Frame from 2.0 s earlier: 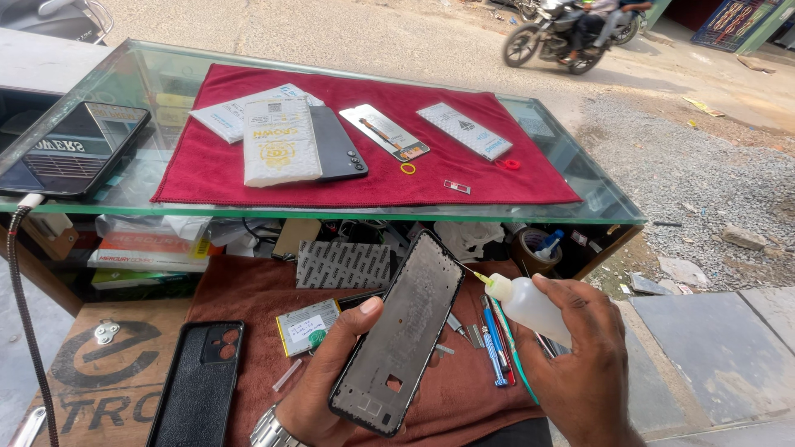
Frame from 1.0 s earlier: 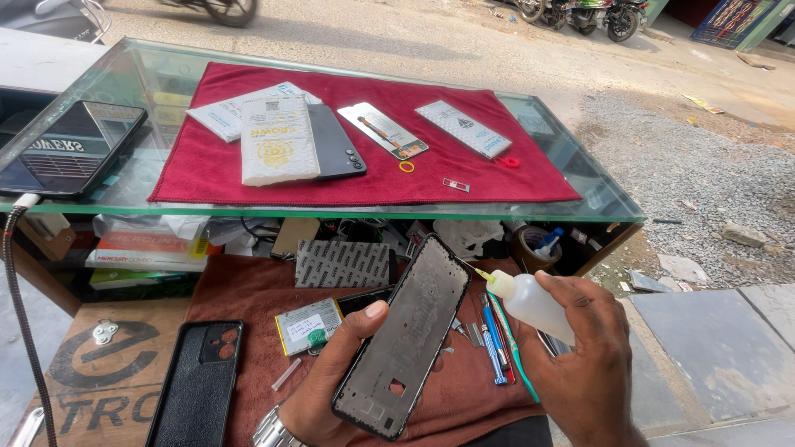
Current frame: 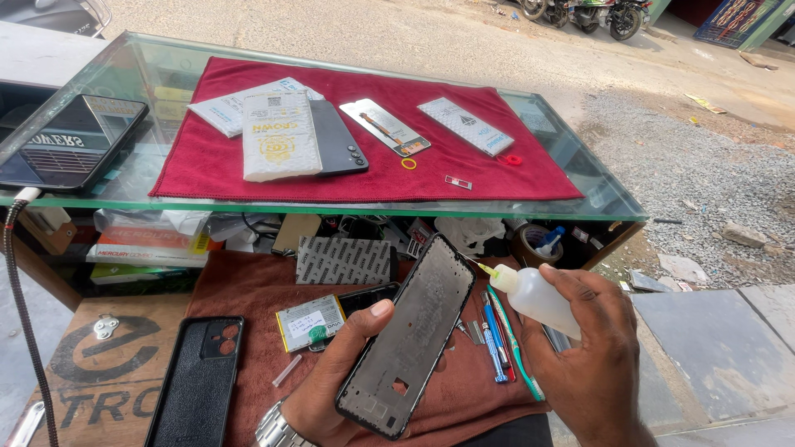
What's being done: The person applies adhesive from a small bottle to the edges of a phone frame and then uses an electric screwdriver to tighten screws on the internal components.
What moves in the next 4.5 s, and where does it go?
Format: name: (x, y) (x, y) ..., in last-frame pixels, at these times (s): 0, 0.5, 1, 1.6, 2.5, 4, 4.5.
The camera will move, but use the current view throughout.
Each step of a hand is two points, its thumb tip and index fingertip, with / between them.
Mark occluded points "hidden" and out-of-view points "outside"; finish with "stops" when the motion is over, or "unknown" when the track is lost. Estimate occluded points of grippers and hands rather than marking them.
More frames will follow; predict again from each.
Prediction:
gray phone frame with black rim: (406, 335) (406, 335) (401, 332) (402, 333) (408, 387) (237, 330) (295, 332)
small squeeze bottle with yellow nozzle: (537, 298) (536, 299) (536, 302) (537, 304) (489, 293) (474, 299) (474, 299)
left hand: (379, 302)/(429, 334) (375, 302)/(426, 332) (368, 301)/(426, 320) (370, 303)/(426, 326) (360, 313)/(428, 284) (84, 260)/(197, 218) (192, 259)/(268, 239)
right hand: (526, 315)/(544, 269) (523, 317)/(543, 270) (523, 321)/(544, 273) (523, 324)/(544, 275) (478, 299)/(500, 280) (296, 383)/(292, 371) (478, 294)/(476, 282)

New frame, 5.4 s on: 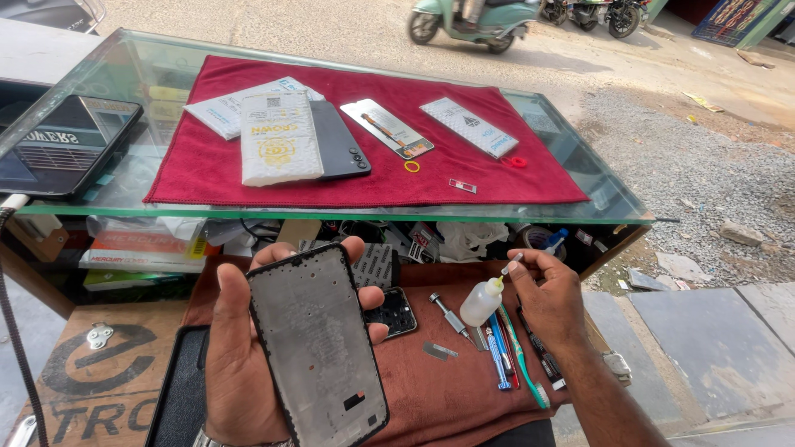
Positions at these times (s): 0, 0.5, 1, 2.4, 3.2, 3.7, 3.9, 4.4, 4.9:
gray phone frame with black rim: (318, 348) (323, 352) (356, 367) (360, 358) (346, 350) (326, 344) (334, 347) (352, 354) (366, 364)
left hand: (221, 268)/(291, 255) (231, 269)/(297, 258) (275, 275)/(345, 268) (254, 281)/(359, 253) (228, 295)/(310, 259) (204, 309)/(264, 278) (217, 303)/(303, 262) (234, 294)/(335, 253) (255, 284)/(372, 261)
right hand: (513, 265)/(511, 256) (498, 277)/(496, 273) (495, 292)/(520, 261) (455, 415)/(448, 387) outside/(397, 443) (394, 438)/(407, 432) (384, 446)/(402, 441) (456, 367)/(447, 374) (453, 379)/(450, 395)

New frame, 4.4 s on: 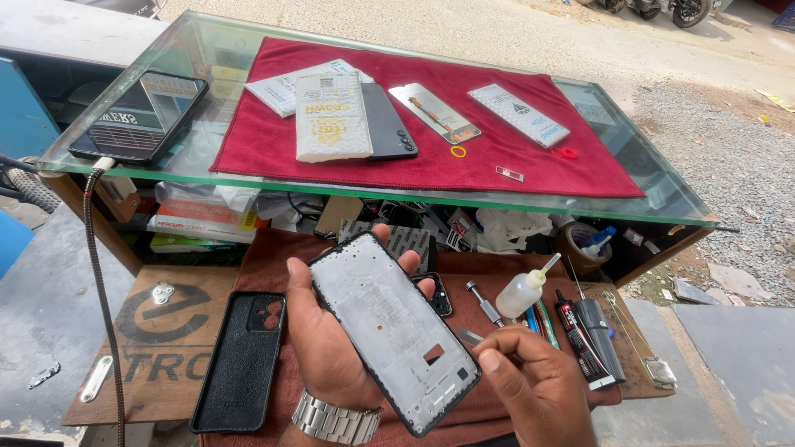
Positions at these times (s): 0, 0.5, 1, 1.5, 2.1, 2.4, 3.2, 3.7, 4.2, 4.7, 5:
gray phone frame with black rim: (393, 330) (406, 341) (446, 375) (453, 376) (452, 368) (449, 364) (470, 309) (418, 280) (415, 279) (400, 305) (408, 314)
gray electric screwdriver: (598, 335) (598, 335) (598, 335) (598, 335) (598, 335) (598, 335) (598, 335) (602, 327) (540, 362) (494, 346) (512, 345)
left hand: (285, 264)/(380, 232) (304, 257)/(416, 241) (401, 264)/(460, 283) (416, 276)/(472, 298) (386, 259)/(493, 298) (386, 262)/(448, 274) (414, 312)/(483, 278) (363, 283)/(433, 252) (360, 283)/(422, 258) (356, 298)/(402, 289) (370, 302)/(409, 299)
right hand: (493, 354)/(482, 360) (488, 366)/(483, 382) (506, 310)/(503, 283) (494, 308)/(493, 296) (523, 279)/(505, 290) (526, 298)/(494, 309) (605, 273)/(617, 260) (605, 322)/(600, 336) (545, 359)/(533, 322) (500, 326)/(476, 323) (527, 329)/(485, 310)

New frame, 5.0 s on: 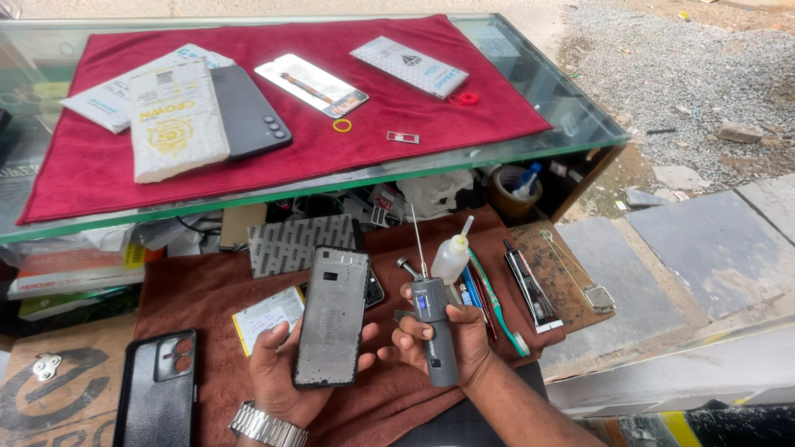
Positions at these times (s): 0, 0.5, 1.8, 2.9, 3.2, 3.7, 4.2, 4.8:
gray phone frame with black rim: (332, 318) (335, 320) (333, 318) (332, 317) (327, 315) (256, 306) (217, 302) (217, 305)
gray electric screwdriver: (435, 330) (441, 333) (435, 339) (429, 343) (422, 334) (396, 379) (402, 405) (408, 409)
left hand: (278, 321)/(336, 298) (287, 321)/(340, 302) (288, 320)/(338, 299) (289, 317)/(337, 300) (286, 318)/(334, 297) (209, 315)/(262, 277) (142, 329)/(234, 268) (151, 339)/(243, 270)
right hand: (452, 306)/(411, 294) (461, 315)/(415, 295) (453, 318)/(410, 301) (444, 320)/(401, 304) (431, 308)/(396, 301) (398, 370)/(393, 338) (400, 409)/(404, 358) (408, 432)/(412, 359)

